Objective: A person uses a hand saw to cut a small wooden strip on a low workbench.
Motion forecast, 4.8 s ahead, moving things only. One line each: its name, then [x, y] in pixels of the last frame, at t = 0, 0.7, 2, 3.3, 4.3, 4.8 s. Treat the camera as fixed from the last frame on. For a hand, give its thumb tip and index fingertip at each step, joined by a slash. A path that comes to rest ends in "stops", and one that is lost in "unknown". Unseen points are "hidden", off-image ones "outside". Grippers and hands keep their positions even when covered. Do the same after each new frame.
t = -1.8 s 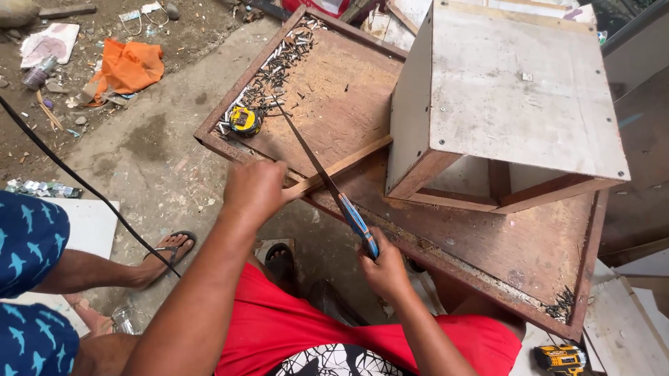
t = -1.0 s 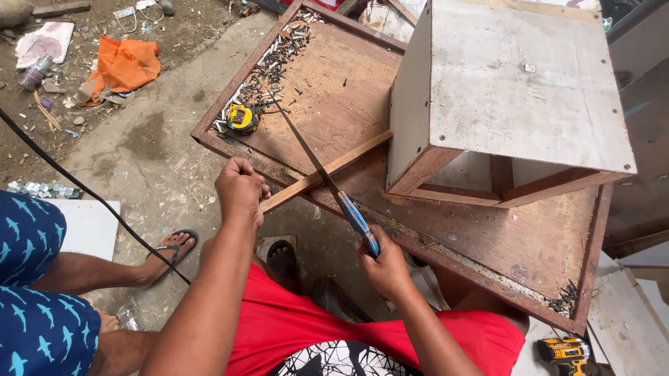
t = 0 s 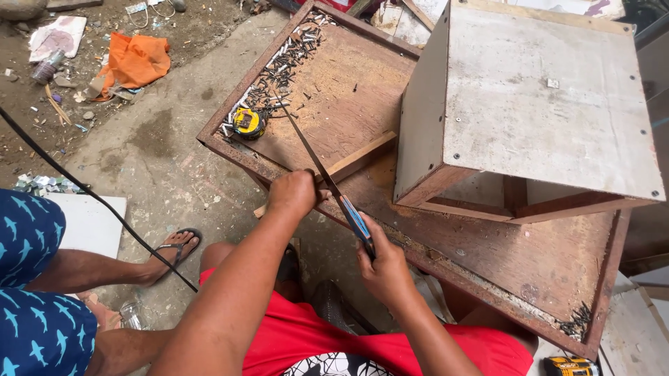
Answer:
hand saw with blue handle: [332, 187] [371, 239] [378, 251] [352, 215] [352, 212] [346, 210]
left hand: [319, 195]/[306, 190] [316, 190]/[309, 189] [335, 200]/[314, 193] [304, 184]/[300, 182] [331, 188]/[307, 188] [326, 191]/[313, 187]
right hand: [360, 249]/[360, 216] [414, 319]/[412, 277] [423, 335]/[426, 296] [387, 292]/[387, 261] [389, 288]/[388, 254] [381, 280]/[381, 251]

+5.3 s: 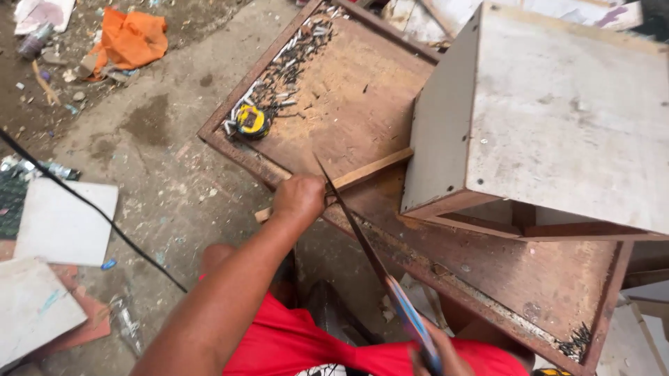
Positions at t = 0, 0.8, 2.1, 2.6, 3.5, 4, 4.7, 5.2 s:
hand saw with blue handle: [378, 266] [336, 181] [341, 185] [345, 194] [379, 263] [354, 221] [374, 257] [343, 199]
right hand: [414, 349]/[419, 312] [363, 258]/[364, 229] [370, 263]/[369, 230] [373, 266]/[374, 240] [409, 341]/[414, 310] [384, 296]/[384, 267] [406, 337]/[408, 305] [373, 273]/[372, 243]

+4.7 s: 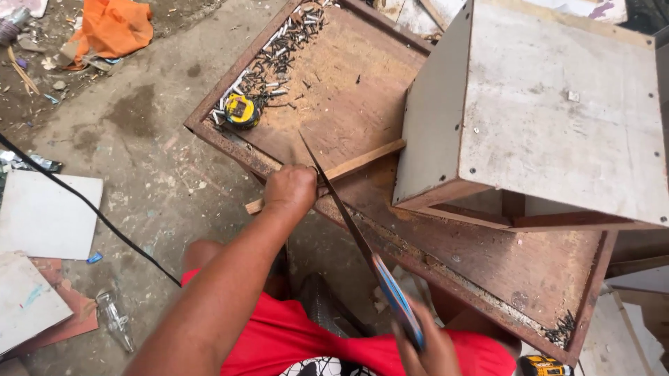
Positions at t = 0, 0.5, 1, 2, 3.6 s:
hand saw with blue handle: [364, 245] [332, 188] [335, 184] [381, 272] outside
left hand: [304, 185]/[308, 183] [301, 185]/[305, 183] [305, 179]/[310, 182] [306, 184]/[312, 183] [345, 194]/[309, 176]
right hand: [395, 324]/[398, 293] [362, 261]/[362, 231] [364, 258]/[364, 234] [412, 352]/[420, 316] outside

